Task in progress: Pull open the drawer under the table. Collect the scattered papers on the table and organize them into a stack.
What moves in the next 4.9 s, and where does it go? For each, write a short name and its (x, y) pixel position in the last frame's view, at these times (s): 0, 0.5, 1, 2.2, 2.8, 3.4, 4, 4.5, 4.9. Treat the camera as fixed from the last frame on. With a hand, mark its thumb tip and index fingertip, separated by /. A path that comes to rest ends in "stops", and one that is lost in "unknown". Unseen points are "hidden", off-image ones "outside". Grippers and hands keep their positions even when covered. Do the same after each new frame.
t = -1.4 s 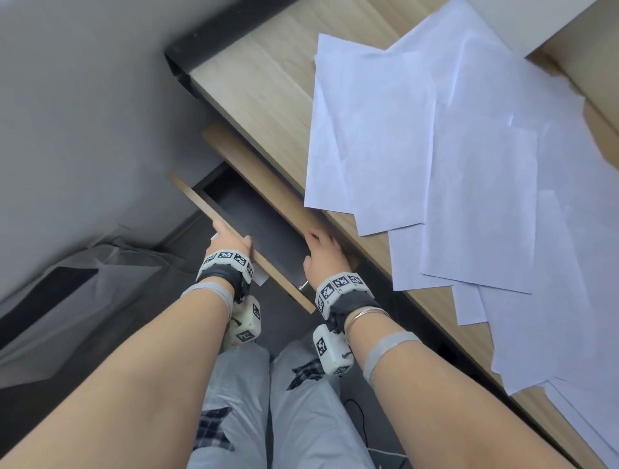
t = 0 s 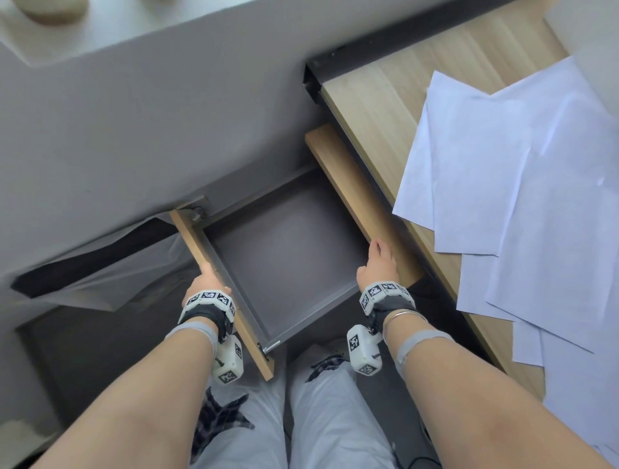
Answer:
wood-fronted grey drawer: (276, 261) (298, 255) (298, 255) hidden hidden hidden hidden hidden hidden
stack of white papers: (559, 251) (559, 251) (559, 251) (531, 229) (529, 196) (560, 239) (585, 221) (566, 206) (540, 193)
left hand: (222, 290)/(208, 273) (265, 283)/(256, 271) (415, 237)/(410, 229) (475, 133)/(475, 97) (521, 160)/(522, 118) (530, 174)/(525, 134) (496, 150)/(480, 121) (539, 167)/(514, 169) (512, 167)/(494, 157)
right hand: (370, 267)/(375, 238) (371, 260)/(354, 257) (501, 259)/(470, 256) (569, 250)/(599, 246) (568, 218)/(579, 210) (611, 277)/(605, 276) outside (599, 243)/(590, 234) (615, 245)/(596, 230)

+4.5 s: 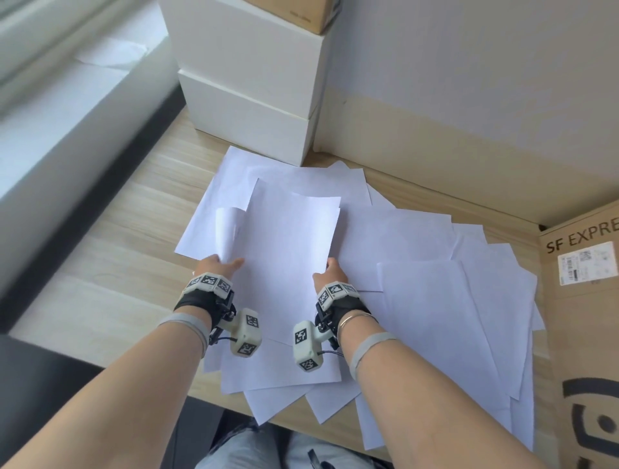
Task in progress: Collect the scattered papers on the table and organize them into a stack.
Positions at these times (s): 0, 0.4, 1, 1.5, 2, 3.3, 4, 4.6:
stack of white papers: (280, 271) (266, 266) (245, 265) (249, 263) (268, 270) (264, 283) (267, 283) (269, 280)
white paper sheet: hidden (331, 286) (331, 286) (324, 264) (293, 286) hidden hidden hidden
left hand: (242, 259)/(228, 271) (224, 271)/(216, 265) (203, 272)/(194, 269) (219, 269)/(210, 265) (233, 263)/(219, 262) (226, 269)/(221, 260) (232, 268)/(227, 260) (232, 271)/(227, 263)
right hand: (322, 276)/(321, 266) (332, 269)/(323, 260) (299, 261)/(310, 228) (297, 247)/(295, 231) (331, 260)/(343, 246) (339, 224)/(337, 217) (355, 206)/(376, 200) (363, 178)/(362, 182)

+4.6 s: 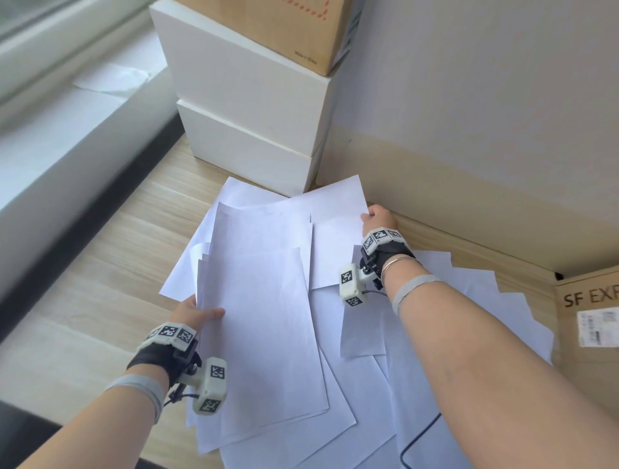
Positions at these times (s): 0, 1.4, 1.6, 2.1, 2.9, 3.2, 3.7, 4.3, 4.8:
stack of white papers: (261, 324) (266, 341) (268, 338) (275, 311) (334, 232) (322, 251) (312, 250) (325, 284) (335, 326)
white paper sheet: (329, 232) (330, 302) (328, 315) hidden hidden hidden hidden hidden hidden
few white paper sheets: (451, 354) (451, 354) (451, 354) (451, 354) (451, 354) (451, 354) (451, 354) (451, 354) (440, 398)
left hand: (220, 316)/(216, 305) (213, 312)/(202, 307) (218, 307)/(207, 308) (239, 307)/(234, 294) (292, 234)/(284, 194) (291, 239)/(276, 198) (277, 257)/(269, 246) (298, 270)/(295, 268) (311, 306)/(298, 303)
right hand: (368, 219)/(366, 223) (362, 286)/(358, 284) (340, 301)/(339, 306) (312, 315)/(324, 297) (375, 243)/(397, 237) (354, 258)/(371, 249) (335, 277)/(344, 267) (362, 288)/(366, 282) (461, 387)/(498, 372)

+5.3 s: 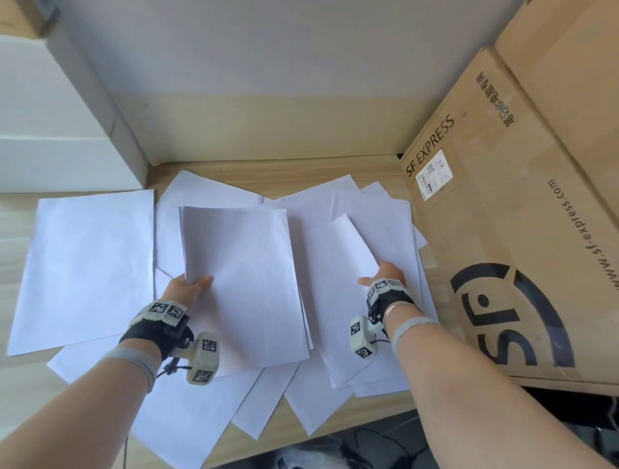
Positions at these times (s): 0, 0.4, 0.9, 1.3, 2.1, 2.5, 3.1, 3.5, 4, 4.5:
stack of white papers: (244, 287) (248, 284) (243, 287) (248, 291) (245, 300) (217, 308) (239, 303) (237, 300) (245, 297) (259, 301)
few white paper sheets: (343, 295) (368, 266) (366, 273) (359, 294) (353, 272) (272, 302) hidden hidden hidden hidden
white paper sheet: hidden hidden hidden hidden hidden (314, 270) (314, 270) (300, 270) (340, 278) (379, 298)
left hand: (210, 278)/(203, 283) (218, 274)/(208, 279) (211, 279)/(203, 284) (215, 280)/(207, 285) (214, 290)/(203, 295) (214, 288)/(209, 295) (210, 296)/(204, 296) (208, 292)/(201, 295) (215, 288)/(210, 288) (229, 291)/(223, 290)
right hand: (359, 282)/(380, 272) (393, 268)/(405, 274) (397, 272)/(411, 253) (395, 298)/(396, 299) (395, 275)/(400, 253) (330, 279)/(329, 265) (314, 273)/(322, 269) (321, 289)/(343, 280) (380, 286)/(389, 284) (414, 298)/(417, 294)

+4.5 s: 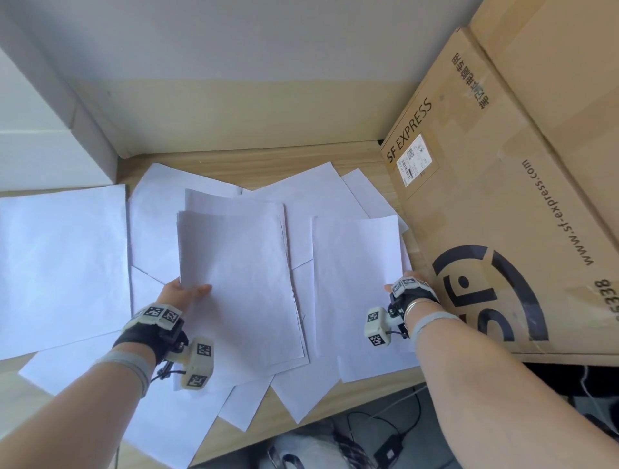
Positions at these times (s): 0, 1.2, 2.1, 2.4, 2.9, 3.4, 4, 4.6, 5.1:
stack of white papers: (242, 295) (212, 306) (211, 310) (208, 310) (200, 309) (188, 313) (214, 316) (204, 310) (205, 310)
white paper sheet: (358, 285) (335, 282) (315, 293) (298, 284) (320, 283) (223, 313) (152, 323) hidden hidden
white paper sheet: (311, 198) (289, 188) (287, 188) (283, 184) (286, 169) (228, 166) (212, 188) (212, 188) (218, 191)
left hand: (210, 286)/(204, 285) (178, 300)/(170, 298) (176, 306)/(165, 304) (169, 309)/(161, 307) (161, 308)/(152, 308) (177, 306)/(171, 303) (178, 311)/(170, 311) (167, 305)/(162, 305) (165, 302)/(160, 304)
right hand: (398, 284)/(401, 279) (374, 272)/(371, 268) (351, 264)/(353, 261) (346, 266)/(344, 259) (365, 263)/(362, 256) (299, 274)/(295, 264) (253, 260)/(257, 272) (254, 237)/(270, 212) (276, 236)/(281, 238)

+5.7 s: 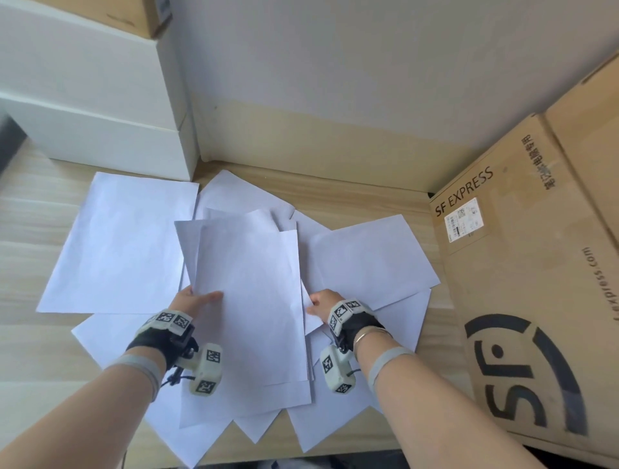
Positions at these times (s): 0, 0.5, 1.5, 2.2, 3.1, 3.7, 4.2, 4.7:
stack of white papers: (247, 314) (261, 251) (242, 205) (212, 221) (131, 319) (148, 315) (172, 319) (148, 329)
pair of white paper sheets: (179, 425) (179, 425) (179, 425) (179, 425) (203, 374) (233, 348) (284, 293) (195, 306)
left hand: (224, 293)/(215, 293) (226, 251)/(217, 248) (208, 205)/(194, 173) (184, 226)/(179, 222) (84, 331)/(74, 331) (108, 323)/(99, 328) (134, 321)/(123, 320) (137, 318)/(125, 325)
right hand: (308, 307)/(317, 316) (318, 226)/(300, 238) (271, 216)/(283, 202) (253, 212)/(261, 210) (224, 317)/(235, 292) (271, 310)/(278, 295) (335, 271)/(334, 263) (255, 281)/(256, 273)

